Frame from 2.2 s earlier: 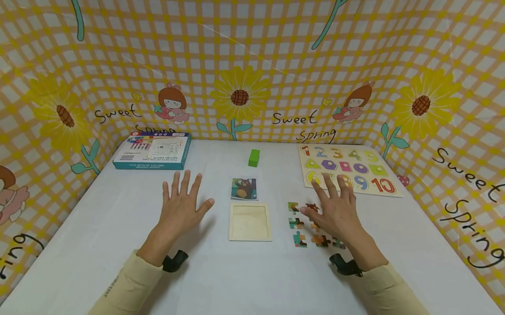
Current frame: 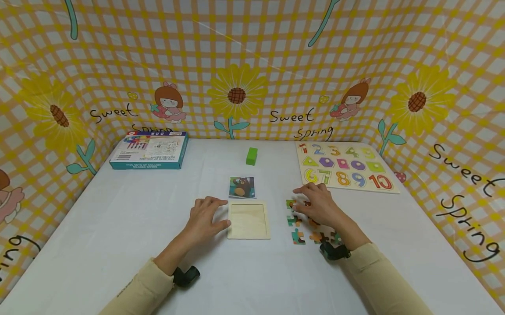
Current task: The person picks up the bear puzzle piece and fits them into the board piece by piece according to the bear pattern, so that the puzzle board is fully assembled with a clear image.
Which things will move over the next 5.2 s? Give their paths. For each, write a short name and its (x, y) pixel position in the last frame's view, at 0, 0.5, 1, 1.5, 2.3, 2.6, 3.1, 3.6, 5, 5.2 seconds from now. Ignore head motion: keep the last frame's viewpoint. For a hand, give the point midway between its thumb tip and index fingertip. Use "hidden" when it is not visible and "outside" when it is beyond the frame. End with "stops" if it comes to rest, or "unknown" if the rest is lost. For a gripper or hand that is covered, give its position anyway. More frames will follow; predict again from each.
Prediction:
green corner jigsaw piece: (290, 204) (290, 204) (290, 204) (291, 204) (291, 205) (291, 204) (291, 204) (291, 203) (263, 205) (256, 206)
right hand: (306, 199) (307, 203) (307, 202) (307, 204) (308, 204) (308, 204) (308, 204) (308, 204) (280, 206) (273, 206)

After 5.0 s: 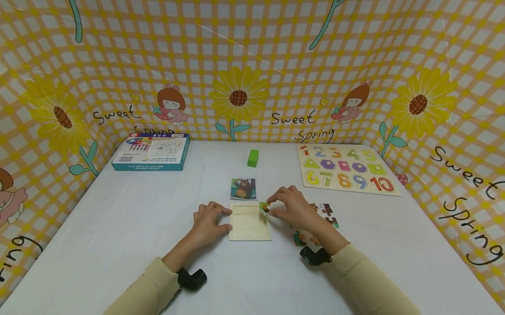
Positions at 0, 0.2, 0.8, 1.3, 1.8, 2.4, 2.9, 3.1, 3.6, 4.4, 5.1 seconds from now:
green corner jigsaw piece: (264, 207) (257, 207) (244, 210) (239, 210) stops
right hand: (281, 207) (275, 207) (261, 210) (257, 209) (256, 210) (256, 210) (256, 210) (256, 211) (262, 206) (296, 201) (319, 203)

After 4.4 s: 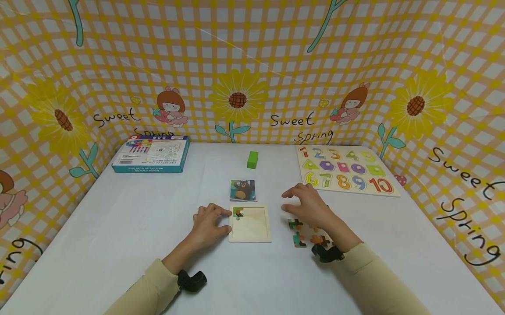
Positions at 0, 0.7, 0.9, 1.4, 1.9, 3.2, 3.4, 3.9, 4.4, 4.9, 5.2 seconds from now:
brown bear-face jigsaw piece: (310, 208) (310, 208) (310, 208) (311, 208) (311, 208) (310, 206) (308, 204) (295, 203) (275, 207) (260, 209) (254, 209)
right hand: (296, 202) (318, 204) (322, 204) (325, 206) (325, 206) (325, 206) (323, 204) (311, 202) (291, 206) (277, 208) (271, 209)

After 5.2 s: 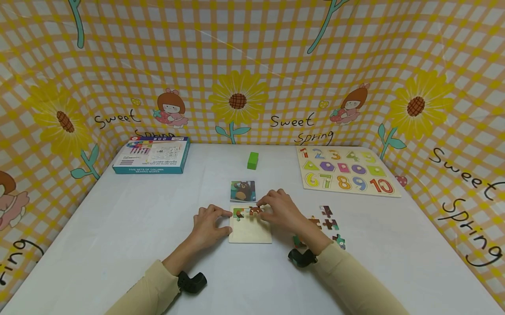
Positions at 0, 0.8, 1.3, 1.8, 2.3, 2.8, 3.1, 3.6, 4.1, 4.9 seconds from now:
left hand: (245, 221) (245, 221) (245, 221) (246, 219) (254, 210) (260, 211) stops

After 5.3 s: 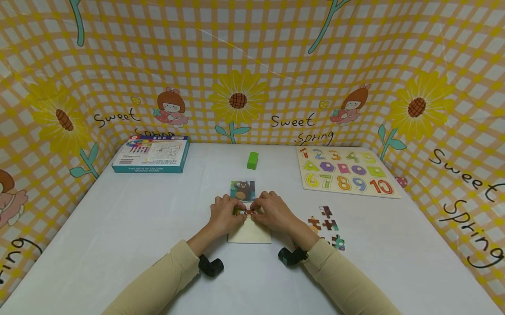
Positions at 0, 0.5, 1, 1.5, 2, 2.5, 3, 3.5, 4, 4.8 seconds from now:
right hand: (265, 213) (265, 212) (269, 208) (296, 204) (326, 205) (339, 207) stops

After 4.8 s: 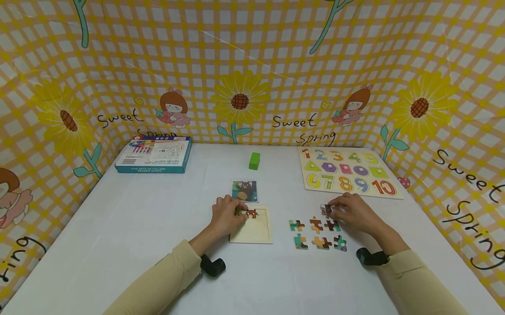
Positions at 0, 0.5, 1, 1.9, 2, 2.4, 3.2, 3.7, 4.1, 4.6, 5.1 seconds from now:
dark purple corner jigsaw piece: (327, 209) (309, 208) (283, 210) (263, 212) stops
right hand: (342, 209) (325, 208) (300, 210) (279, 212) stops

